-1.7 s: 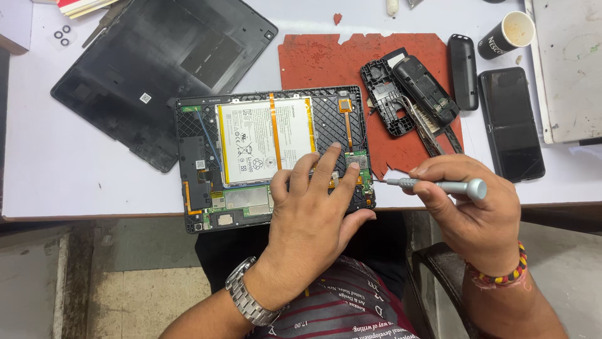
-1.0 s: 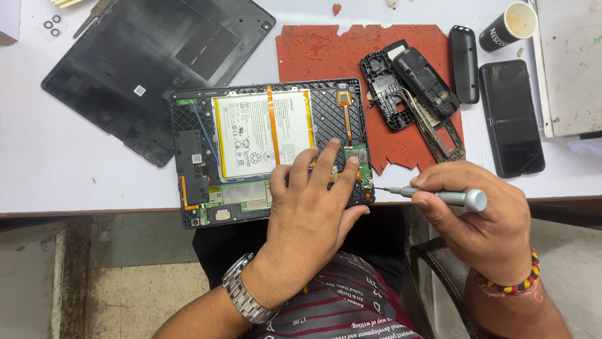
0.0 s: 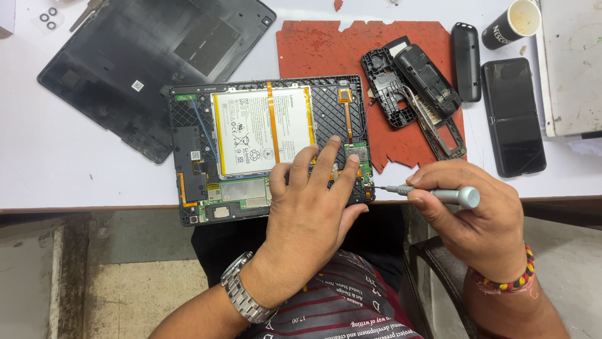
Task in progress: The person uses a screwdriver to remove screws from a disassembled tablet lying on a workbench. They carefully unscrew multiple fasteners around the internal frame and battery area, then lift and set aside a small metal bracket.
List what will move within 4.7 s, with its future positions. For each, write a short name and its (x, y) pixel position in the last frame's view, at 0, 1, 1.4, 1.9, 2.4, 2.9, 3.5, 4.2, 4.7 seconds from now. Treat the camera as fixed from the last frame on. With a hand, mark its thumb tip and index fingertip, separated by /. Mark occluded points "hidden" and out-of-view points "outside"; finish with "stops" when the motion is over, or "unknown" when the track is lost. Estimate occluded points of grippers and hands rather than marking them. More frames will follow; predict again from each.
left hand: (363, 212)/(353, 159) (371, 214)/(362, 172) (366, 210)/(358, 178) (367, 210)/(359, 178) (368, 209)/(358, 176) (367, 208)/(359, 176) (365, 204)/(366, 191) (365, 204)/(361, 194) (366, 209)/(359, 180)

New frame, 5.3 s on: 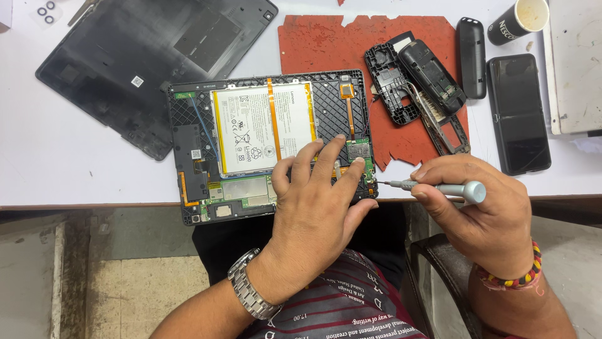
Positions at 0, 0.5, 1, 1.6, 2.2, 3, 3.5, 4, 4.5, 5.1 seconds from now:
silver precision screwdriver: (434, 188) (430, 187) (427, 181) (426, 181) (428, 175) (428, 178) (425, 180) (416, 179) (383, 184) (404, 141)
left hand: (372, 208)/(358, 163) (371, 207)/(359, 163) (370, 207)/(360, 162) (370, 206)/(359, 161) (339, 214)/(332, 184) (185, 161)/(179, 158) (188, 160)/(182, 161) (188, 167)/(182, 164) (189, 167)/(185, 169) (190, 166)/(186, 167)
right hand: (415, 190)/(429, 180) (417, 198)/(415, 179) (412, 202)/(424, 174) (408, 193)/(414, 174) (412, 194)/(424, 161) (405, 190)/(422, 169) (412, 196)/(408, 156) (418, 191)/(401, 146) (384, 195)/(366, 151) (387, 141)/(384, 124)

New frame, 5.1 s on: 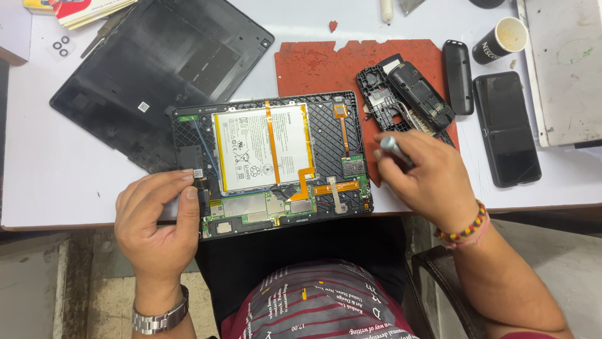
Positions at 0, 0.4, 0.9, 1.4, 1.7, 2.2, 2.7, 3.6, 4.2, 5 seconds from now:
silver precision screwdriver: (399, 155) (383, 124) (386, 120) (372, 120) (393, 118) (369, 107) (379, 97) (378, 93) (376, 86) (381, 126)
right hand: (383, 156)/(379, 139) (377, 128)/(369, 105) (383, 127)/(379, 113) (370, 126)/(360, 108) (389, 121)/(376, 104) (360, 117)/(360, 105) (366, 108)/(366, 99) (364, 104)/(362, 106) (365, 108)/(369, 108) (380, 132)/(368, 114)

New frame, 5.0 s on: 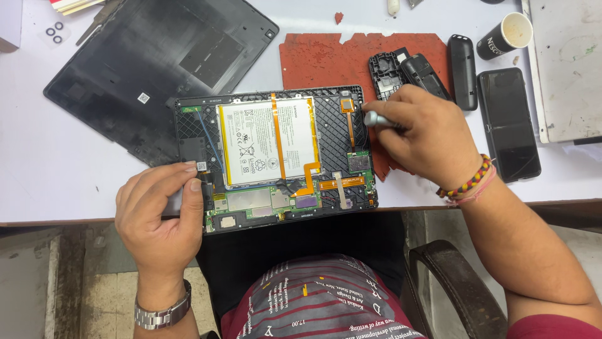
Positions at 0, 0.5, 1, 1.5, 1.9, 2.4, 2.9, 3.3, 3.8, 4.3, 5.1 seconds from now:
silver precision screwdriver: (383, 121) (381, 120) (428, 133) (430, 168) (419, 176) (414, 179) (410, 180) stops
left hand: (196, 177)/(193, 179) (196, 176)/(193, 174) (195, 179)/(191, 175) (196, 180)/(189, 167) (297, 154)/(300, 134) (347, 114)/(345, 106) (345, 115)/(339, 110) (344, 112)/(341, 108) (346, 108)/(351, 108) (339, 104)/(342, 99) (343, 107)/(340, 108)
right hand: (382, 127)/(370, 108) (375, 127)/(368, 109) (405, 134)/(403, 122) (434, 148)/(407, 144) (430, 161)/(399, 159) (421, 162)/(391, 162) (412, 166)/(388, 162) (406, 166)/(386, 161) stops

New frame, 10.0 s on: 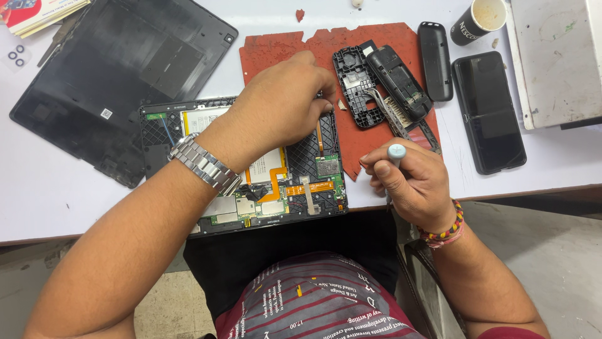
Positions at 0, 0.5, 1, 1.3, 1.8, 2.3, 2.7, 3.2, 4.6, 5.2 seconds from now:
silver precision screwdriver: (391, 180) (391, 180) (390, 181) (390, 181) (390, 181) (392, 180) (395, 141) (358, 104) (371, 106) (381, 98)
left hand: (329, 107)/(325, 103) (311, 109)/(321, 97) (329, 105)/(328, 104) (332, 107)/(330, 102) (334, 101)/(331, 97) (301, 87)/(298, 81) (188, 167)/(183, 153) (170, 179)/(163, 174) (177, 178)/(170, 172) (176, 179)/(170, 172)
right hand: (378, 163)/(367, 162) (379, 162)/(367, 163) (377, 164)/(367, 163) (376, 164)/(367, 163) (375, 164)/(367, 163) (380, 163)/(370, 163) (373, 140)/(372, 130) (351, 115)/(350, 103) (365, 122)/(359, 105) (370, 117)/(375, 100)

